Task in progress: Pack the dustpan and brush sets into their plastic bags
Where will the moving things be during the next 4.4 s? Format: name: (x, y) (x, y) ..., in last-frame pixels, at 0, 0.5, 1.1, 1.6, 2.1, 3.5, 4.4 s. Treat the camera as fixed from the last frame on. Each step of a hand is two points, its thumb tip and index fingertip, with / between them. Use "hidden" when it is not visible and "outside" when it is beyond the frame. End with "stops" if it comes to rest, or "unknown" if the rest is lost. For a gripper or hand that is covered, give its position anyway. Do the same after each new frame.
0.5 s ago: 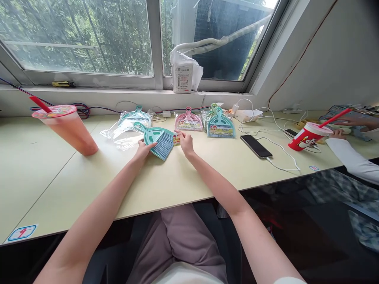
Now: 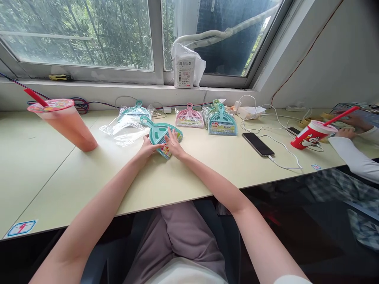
teal dustpan and brush set: (162, 136) (159, 134) (161, 133) (162, 130) (166, 130) (161, 136) (162, 130)
colorful paper label: (168, 148) (167, 142) (168, 140) (168, 135) (172, 133) (168, 138) (167, 134)
clear plastic bag: (123, 132) (123, 132) (123, 132) (123, 132) (121, 132) (120, 135) (146, 116)
left hand: (165, 144)/(153, 135) (158, 139)/(148, 133) (162, 142)/(150, 130) (160, 141)/(151, 129) (145, 135)/(140, 127) (125, 132)/(127, 128) (132, 124)/(132, 120)
right hand: (163, 135)/(168, 127) (164, 145)/(168, 135) (163, 143)/(167, 132) (171, 135)/(170, 134) (175, 134)/(175, 133) (172, 137)/(171, 135) (170, 135)/(171, 134)

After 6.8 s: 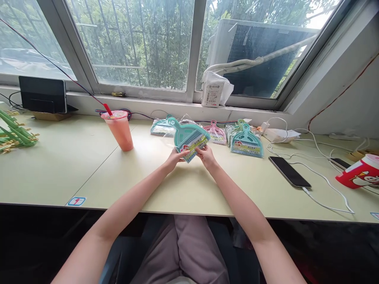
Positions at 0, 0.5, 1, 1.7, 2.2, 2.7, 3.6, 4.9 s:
teal dustpan and brush set: (190, 138) (191, 137) (191, 138) (185, 144) (188, 145) (189, 149) (190, 140) (214, 129)
colorful paper label: (194, 145) (195, 145) (195, 145) (187, 147) (189, 151) (189, 156) (190, 146) (213, 134)
clear plastic bag: (187, 135) (190, 135) (191, 136) (186, 145) (188, 146) (189, 150) (190, 142) (214, 131)
left hand: (192, 152)/(190, 146) (190, 147)/(188, 143) (190, 149)/(187, 145) (177, 149)/(179, 146) (180, 153)/(181, 151) (182, 154)/(183, 151) (182, 147)/(179, 147) (204, 131)/(202, 127)
right hand: (193, 147)/(198, 144) (195, 146)/(199, 142) (196, 146)/(198, 143) (205, 148)/(203, 138) (201, 146)/(201, 147) (200, 153)/(200, 143) (201, 149)/(203, 142) (210, 149)/(204, 147)

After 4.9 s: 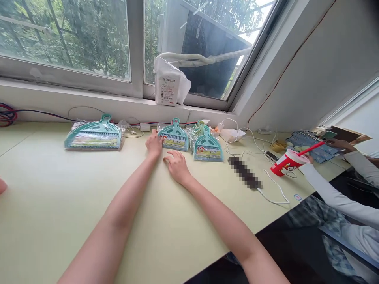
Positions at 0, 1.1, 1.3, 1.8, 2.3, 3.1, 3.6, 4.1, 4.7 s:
teal dustpan: (96, 135) (96, 135) (96, 135) (96, 135) (96, 135) (96, 135) (104, 138) (104, 143) (128, 172)
small teal brush: (96, 136) (96, 136) (96, 136) (96, 136) (96, 136) (96, 136) (106, 140) (105, 145) (130, 172)
colorful paper label: (94, 142) (94, 142) (94, 142) (94, 142) (94, 142) (94, 142) (106, 146) (106, 151) (136, 177)
clear plastic bag: (96, 138) (96, 138) (96, 138) (96, 138) (96, 138) (96, 138) (104, 141) (105, 145) (128, 174)
left hand: (162, 138)/(159, 133) (172, 144)/(170, 141) (172, 144)/(172, 142) (170, 149)/(177, 141) (167, 147)/(174, 137) (86, 147)/(79, 140) (83, 150)/(75, 146) (79, 153)/(75, 153) (106, 168)/(112, 180)
right hand: (171, 162)/(164, 160) (180, 149)/(180, 142) (181, 149)/(181, 142) (178, 148)/(176, 142) (175, 151)/(171, 147) (152, 188)/(147, 191) (154, 186)/(144, 189) (156, 185)/(145, 188) (149, 189)/(137, 176)

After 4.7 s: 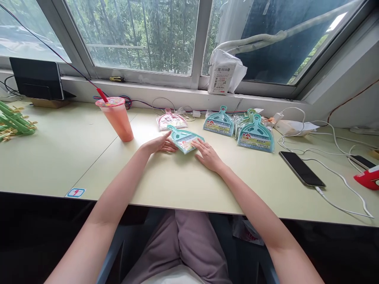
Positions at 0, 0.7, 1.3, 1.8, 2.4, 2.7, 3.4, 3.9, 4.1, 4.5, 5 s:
teal dustpan: (185, 140) (184, 131) (184, 128) (194, 137) (193, 142) (190, 152) (203, 133) (186, 131) (185, 131) (196, 140) (177, 146)
small teal brush: (186, 140) (185, 132) (185, 129) (195, 138) (194, 143) (192, 152) (204, 134) (188, 134) (187, 135) (199, 140) (211, 148)
colorful paper label: (190, 144) (189, 139) (192, 137) (201, 144) (202, 146) (202, 154) (212, 140) (219, 148) (222, 149) (231, 149) (231, 149)
clear plastic bag: (185, 141) (184, 133) (184, 130) (192, 139) (183, 138) (172, 160) (163, 129) (159, 129) stops
left hand: (174, 134)/(176, 144) (172, 137)/(173, 133) (172, 139)/(175, 129) (181, 138)/(185, 136) (172, 127)/(173, 129) (179, 137)/(179, 137) (173, 129)/(173, 125) (175, 127)/(177, 130) (176, 128)/(177, 131) (196, 139)/(196, 135) (170, 135)/(168, 139)
right hand: (197, 154)/(190, 143) (195, 144)/(190, 141) (200, 138)/(198, 138) (202, 137)/(205, 136) (201, 139)/(204, 137) (198, 146)/(199, 142) (214, 135)/(217, 134) (220, 141)/(221, 132) (220, 136)/(217, 125) (195, 137)/(198, 138) (211, 138)/(214, 141)

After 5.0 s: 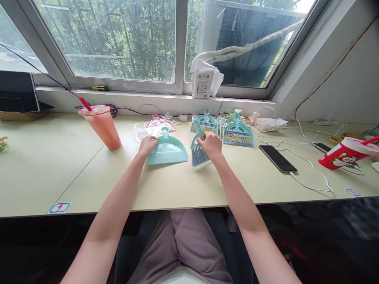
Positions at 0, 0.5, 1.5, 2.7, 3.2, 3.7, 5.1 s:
teal dustpan: (167, 150) (165, 156) (167, 147) (184, 163) (182, 157) (177, 143) (165, 135)
small teal brush: (199, 148) (193, 156) (189, 147) (184, 164) (182, 157) (178, 145) (166, 136)
colorful paper label: (214, 146) (214, 146) (214, 146) (214, 146) (214, 146) (203, 142) (206, 164)
left hand: (160, 140)/(158, 144) (159, 140)/(156, 145) (167, 134)/(167, 134) (186, 150)/(182, 152) (179, 147)/(179, 150) (172, 142)/(167, 141) (162, 139)/(156, 138)
right hand: (199, 139)/(202, 142) (196, 146)/(194, 143) (196, 132)/(197, 134) (182, 149)/(182, 147) (198, 136)/(192, 141) (205, 135)/(200, 137) (194, 150)/(194, 147)

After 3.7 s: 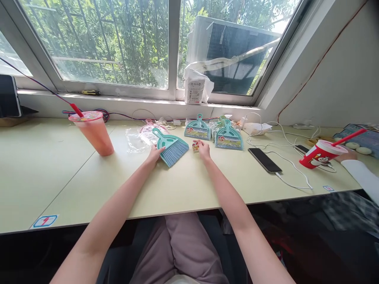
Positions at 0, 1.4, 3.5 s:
teal dustpan: (171, 148) (159, 140) (175, 141)
small teal brush: (172, 149) (160, 141) (176, 141)
colorful paper label: (196, 147) (201, 167) (182, 147)
left hand: (166, 147)/(161, 145) (156, 144)/(150, 143) (174, 149)/(166, 141)
right hand: (198, 139)/(193, 141) (187, 155)/(188, 151) (182, 146)/(181, 145)

